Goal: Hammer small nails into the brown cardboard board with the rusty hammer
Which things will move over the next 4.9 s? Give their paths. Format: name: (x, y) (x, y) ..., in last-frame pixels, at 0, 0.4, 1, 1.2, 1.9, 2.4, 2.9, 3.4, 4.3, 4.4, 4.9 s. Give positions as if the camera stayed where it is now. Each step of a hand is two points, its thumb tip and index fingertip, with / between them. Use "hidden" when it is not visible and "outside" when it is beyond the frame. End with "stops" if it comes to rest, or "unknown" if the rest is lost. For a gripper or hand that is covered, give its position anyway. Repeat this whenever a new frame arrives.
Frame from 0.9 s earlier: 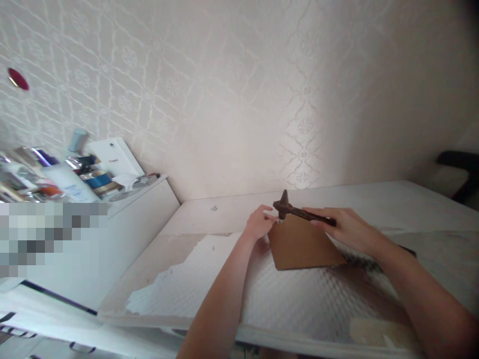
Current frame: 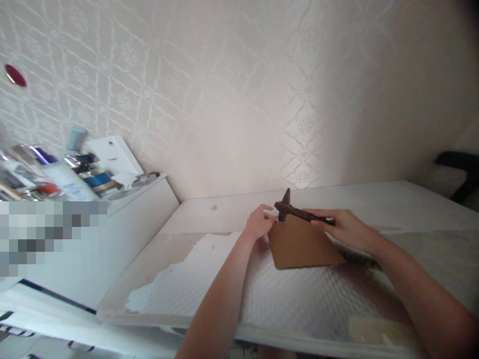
rusty hammer: (320, 219) (321, 219) (324, 221) (324, 218) (318, 220) (318, 220) (322, 214) (348, 209) (360, 222) stops
left hand: (271, 222)/(273, 211) (271, 222)/(273, 211) (276, 220)/(273, 212) (276, 221)/(273, 212) (273, 223)/(274, 213) (271, 223)/(274, 213) (270, 223)/(273, 211) (263, 214)/(266, 208) (261, 214)/(264, 212) (262, 215)/(266, 212) (225, 202)/(226, 201)
right hand: (314, 221)/(300, 211) (314, 220)/(301, 211) (313, 221)/(303, 211) (313, 220)/(303, 211) (308, 222)/(296, 209) (308, 222)/(295, 209) (313, 216)/(301, 203) (344, 208)/(342, 203) (289, 230)/(288, 214) (288, 230)/(288, 219) (287, 228)/(289, 221)

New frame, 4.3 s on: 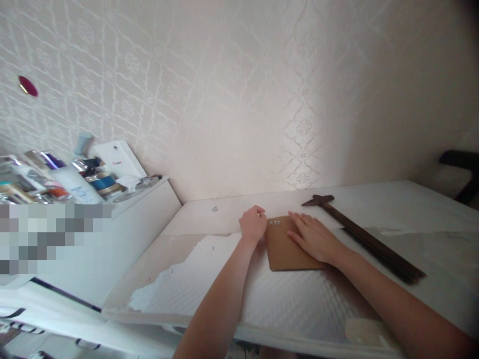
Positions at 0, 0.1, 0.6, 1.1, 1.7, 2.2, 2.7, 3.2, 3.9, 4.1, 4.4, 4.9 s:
rusty hammer: (352, 226) (352, 226) (352, 226) (352, 226) (352, 226) (352, 226) (352, 226) (352, 226) (352, 226) (352, 226) (339, 218) (324, 207)
small metal nail: hidden hidden hidden (213, 208) (225, 197) (279, 215) (280, 221) (280, 223) stops
left hand: (261, 215)/(265, 214) (262, 216)/(266, 213) (226, 204)/(227, 202) (211, 210)/(211, 209) (224, 198)/(224, 197) (277, 215)/(280, 214) (276, 222)/(285, 219) (275, 225)/(285, 219) (275, 226)/(286, 222) (275, 226)/(285, 221) (277, 226)/(286, 222) (280, 226)/(287, 223)
right hand: (289, 232)/(288, 216) (287, 232)/(288, 220) (286, 229)/(289, 222) (286, 229)/(288, 222) (285, 229)/(289, 221) (286, 230)/(289, 222) (287, 230)/(289, 221) (287, 230)/(290, 221) (291, 225)/(293, 215) (316, 215)/(319, 204) (336, 217)/(337, 208) (334, 205)/(330, 192)

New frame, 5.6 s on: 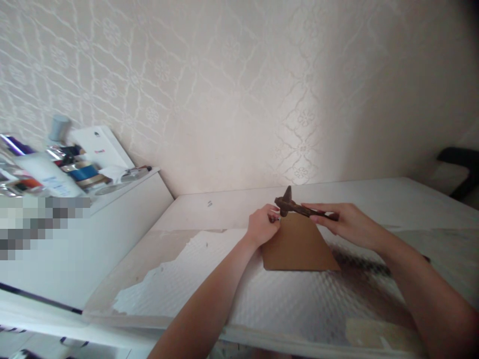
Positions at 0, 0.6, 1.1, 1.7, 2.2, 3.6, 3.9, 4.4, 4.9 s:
rusty hammer: (322, 213) (320, 215) (318, 216) (318, 216) (319, 215) (318, 216) (319, 215) (318, 215) (334, 205)
left hand: (275, 224)/(280, 215) (275, 224)/(279, 214) (275, 224)/(278, 214) (275, 224)/(279, 214) (275, 224)/(279, 213) (275, 223)/(279, 214) (275, 224)/(279, 214) (275, 224)/(279, 214) (269, 216)/(273, 207)
right hand: (312, 218)/(299, 208) (309, 219)/(295, 207) (308, 221)/(293, 208) (307, 219)/(294, 208) (308, 218)/(295, 208) (307, 219)/(293, 209) (307, 219)/(293, 209) (307, 219)/(293, 209) (325, 207)/(322, 194)

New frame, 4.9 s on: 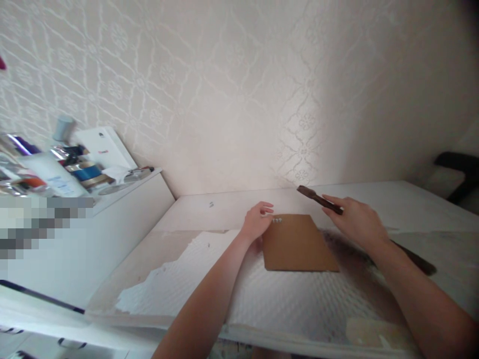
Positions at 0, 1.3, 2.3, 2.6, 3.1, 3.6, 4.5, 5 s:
rusty hammer: (334, 207) (317, 217) stops
right hand: (326, 209)/(322, 197) (308, 219)/(295, 209) stops

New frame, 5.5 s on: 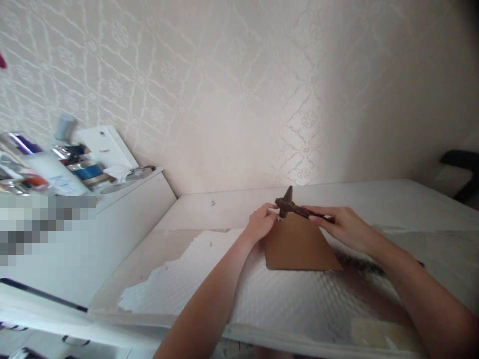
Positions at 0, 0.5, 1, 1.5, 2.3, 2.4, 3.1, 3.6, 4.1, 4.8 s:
rusty hammer: (321, 216) (322, 216) (335, 206) (346, 208) (343, 213) (343, 212) (354, 222) stops
left hand: (275, 217)/(279, 210) (275, 217)/(279, 210) (273, 215)/(282, 211) (274, 219)/(285, 220) (270, 214)/(278, 211) (269, 213)/(277, 210) (212, 204)/(211, 198) (209, 206)/(209, 204) stops
right hand: (311, 218)/(296, 208) (310, 218)/(296, 208) (326, 207)/(321, 195) (339, 209)/(339, 202) (338, 212)/(337, 209) (338, 210)/(338, 205) (292, 224)/(286, 216) stops

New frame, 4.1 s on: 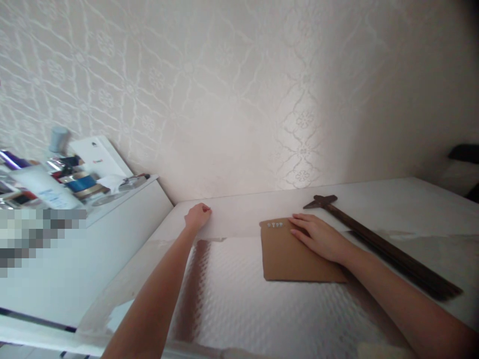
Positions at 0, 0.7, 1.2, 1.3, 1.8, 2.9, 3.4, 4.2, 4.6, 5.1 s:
rusty hammer: (356, 226) (356, 226) (356, 226) (356, 226) (356, 226) (356, 226) (356, 226) (345, 208) (328, 215) (324, 223)
small metal nail: hidden hidden hidden hidden (211, 209) (284, 220) (284, 222) stops
left hand: (209, 211)/(208, 211) (207, 210)/(207, 210) (208, 212)/(207, 211) (208, 212)/(207, 209) (210, 209)/(210, 210) (282, 222)/(287, 221) (281, 224)/(286, 222) (283, 225)/(287, 224) (281, 226)/(283, 213) (282, 226)/(280, 210)
right hand: (293, 230)/(288, 221) (293, 230)/(288, 221) (293, 230)/(288, 221) (293, 230)/(287, 222) (292, 229)/(288, 221) (293, 229)/(287, 221) (302, 222)/(296, 213) (344, 209)/(340, 193) (327, 213)/(311, 205) (320, 218)/(304, 214)

